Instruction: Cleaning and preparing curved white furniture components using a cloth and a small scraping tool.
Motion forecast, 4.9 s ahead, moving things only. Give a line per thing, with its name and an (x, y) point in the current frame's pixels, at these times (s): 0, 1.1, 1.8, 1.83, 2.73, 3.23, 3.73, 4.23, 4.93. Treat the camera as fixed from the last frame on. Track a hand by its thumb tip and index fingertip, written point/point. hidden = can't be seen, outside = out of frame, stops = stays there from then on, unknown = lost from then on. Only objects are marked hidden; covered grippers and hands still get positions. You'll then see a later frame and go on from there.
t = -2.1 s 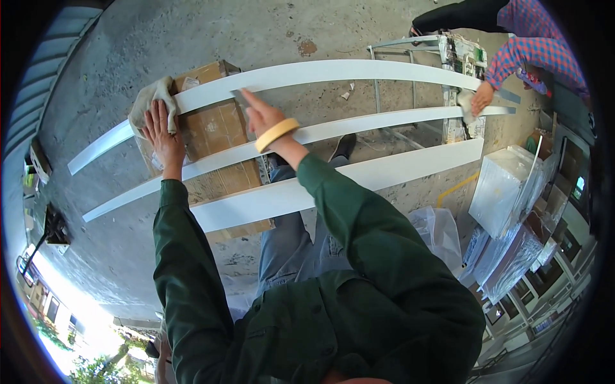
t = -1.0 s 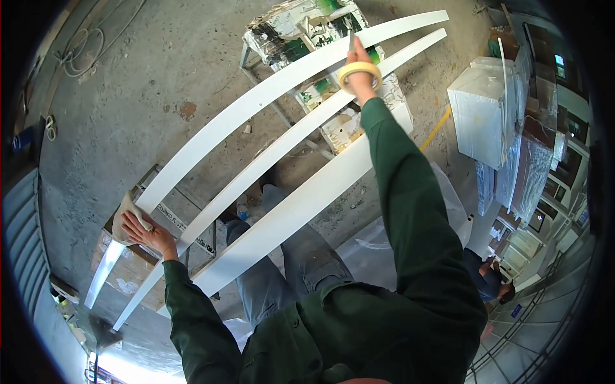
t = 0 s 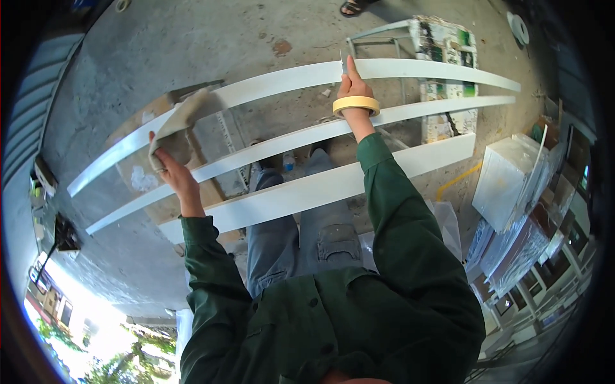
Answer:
beige cleaning cloth: (179, 127) (141, 235) (140, 227) (140, 227) (120, 215) (209, 102) (430, 64) (424, 57) (416, 49)
small metal scraper blade: (344, 63) (232, 85) (223, 82) (218, 84) (167, 145) (303, 149) (463, 157) (478, 147) (511, 84)
left hand: (158, 149)/(153, 134) (131, 251)/(134, 241) (129, 239)/(134, 229) (130, 239)/(134, 230) (115, 220)/(117, 213) (240, 105)/(223, 85) (426, 87)/(444, 72) (418, 81)/(434, 65) (411, 74)/(425, 55)
right hand: (343, 77)/(349, 55) (236, 99)/(236, 76) (229, 97)/(227, 73) (225, 98)/(223, 75) (176, 157)/(171, 134) (305, 167)/(306, 144) (460, 167)/(456, 165) (480, 144)/(477, 145) (510, 90)/(513, 85)

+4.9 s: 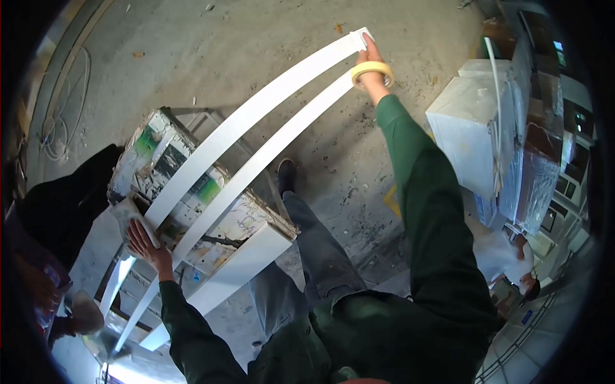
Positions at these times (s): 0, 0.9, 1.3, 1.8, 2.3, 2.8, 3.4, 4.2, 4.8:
beige cleaning cloth: (129, 223) (123, 260) (132, 280) (122, 290) (193, 193) (172, 217) (349, 50) (145, 254) (133, 278)
small metal scraper blade: (359, 42) (317, 53) (271, 168) (252, 134) (285, 183) (361, 125) (331, 112) (288, 97) (258, 116)
medium-width long white strip: (159, 211) (150, 223) (169, 230) (163, 233) stops
left hand: (152, 231)/(137, 218) (134, 260)/(118, 248) (146, 276)/(132, 272) (128, 283)/(118, 282) (210, 197)/(194, 179) (198, 213)/(177, 199) (367, 62)/(368, 40) (160, 243)/(140, 243) (145, 269)/(128, 267)
right hand: (363, 53)/(365, 38) (324, 68)/(320, 62) (268, 180)/(264, 171) (249, 149)/(245, 127) (275, 187)/(274, 175) (364, 118)/(357, 114) (374, 49)/(371, 50) (297, 113)/(277, 92) (271, 123)/(251, 111)

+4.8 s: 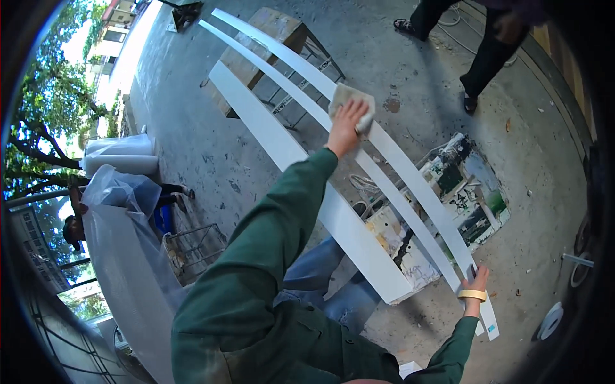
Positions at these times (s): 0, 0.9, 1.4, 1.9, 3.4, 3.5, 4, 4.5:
beige cleaning cloth: (352, 108) (286, 179) (385, 143) (297, 58) (323, 104) (330, 110) (310, 114) (305, 97)
small metal scraper blade: (473, 272) (468, 248) (432, 202) (413, 211) (307, 227) (311, 227) (368, 193) (383, 190)
medium-width long white strip: (377, 136) (377, 136) (377, 136) (377, 136) (369, 144) (371, 145) (369, 163) (364, 152)
left hand: (363, 129)/(370, 109) (271, 172)/(278, 169) (381, 158)/(400, 150) (304, 70)/(309, 56) (315, 114)/(333, 103) (318, 119)/(343, 106) (308, 116)/(323, 107) (301, 98)/(311, 93)
right hand: (466, 279)/(478, 268) (456, 252)/(469, 241) (418, 209)/(428, 205) (397, 210)/(406, 208) (305, 224)/(306, 220) (308, 221)/(309, 219) (362, 201)/(386, 196) (394, 197)/(399, 192)

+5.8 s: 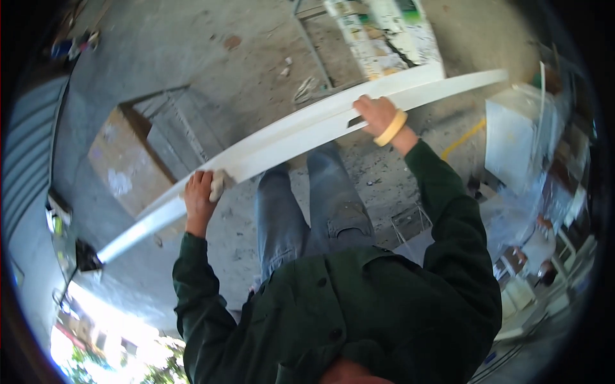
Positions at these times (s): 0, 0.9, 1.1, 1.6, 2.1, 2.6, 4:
beige cleaning cloth: (215, 185) (218, 180) (218, 177) (217, 185) (207, 184) (149, 219) (101, 247)
small metal scraper blade: (355, 122) (362, 116) (363, 110) (355, 140) (281, 141) hidden (194, 197)
medium-width long white strip: (283, 136) (251, 152) (250, 147) (200, 172) (192, 173) (170, 190) (137, 232)
narrow long white strip: (288, 149) (273, 158) (271, 153) (212, 170) (209, 167) (199, 173) (172, 233)
wide white board: (303, 115) hidden hidden (175, 211) (171, 210) hidden hidden
left hand: (216, 186)/(213, 174) (225, 176)/(216, 157) (226, 173)/(217, 155) (224, 184)/(214, 167) (222, 187)/(204, 172) (161, 218)/(144, 214) (102, 244)/(99, 238)
right hand: (364, 123)/(357, 106) (371, 119)/(350, 90) (372, 115)/(352, 87) (340, 145)/(349, 118) (272, 152)/(273, 146) (216, 162)/(223, 160) (189, 197)/(197, 196)

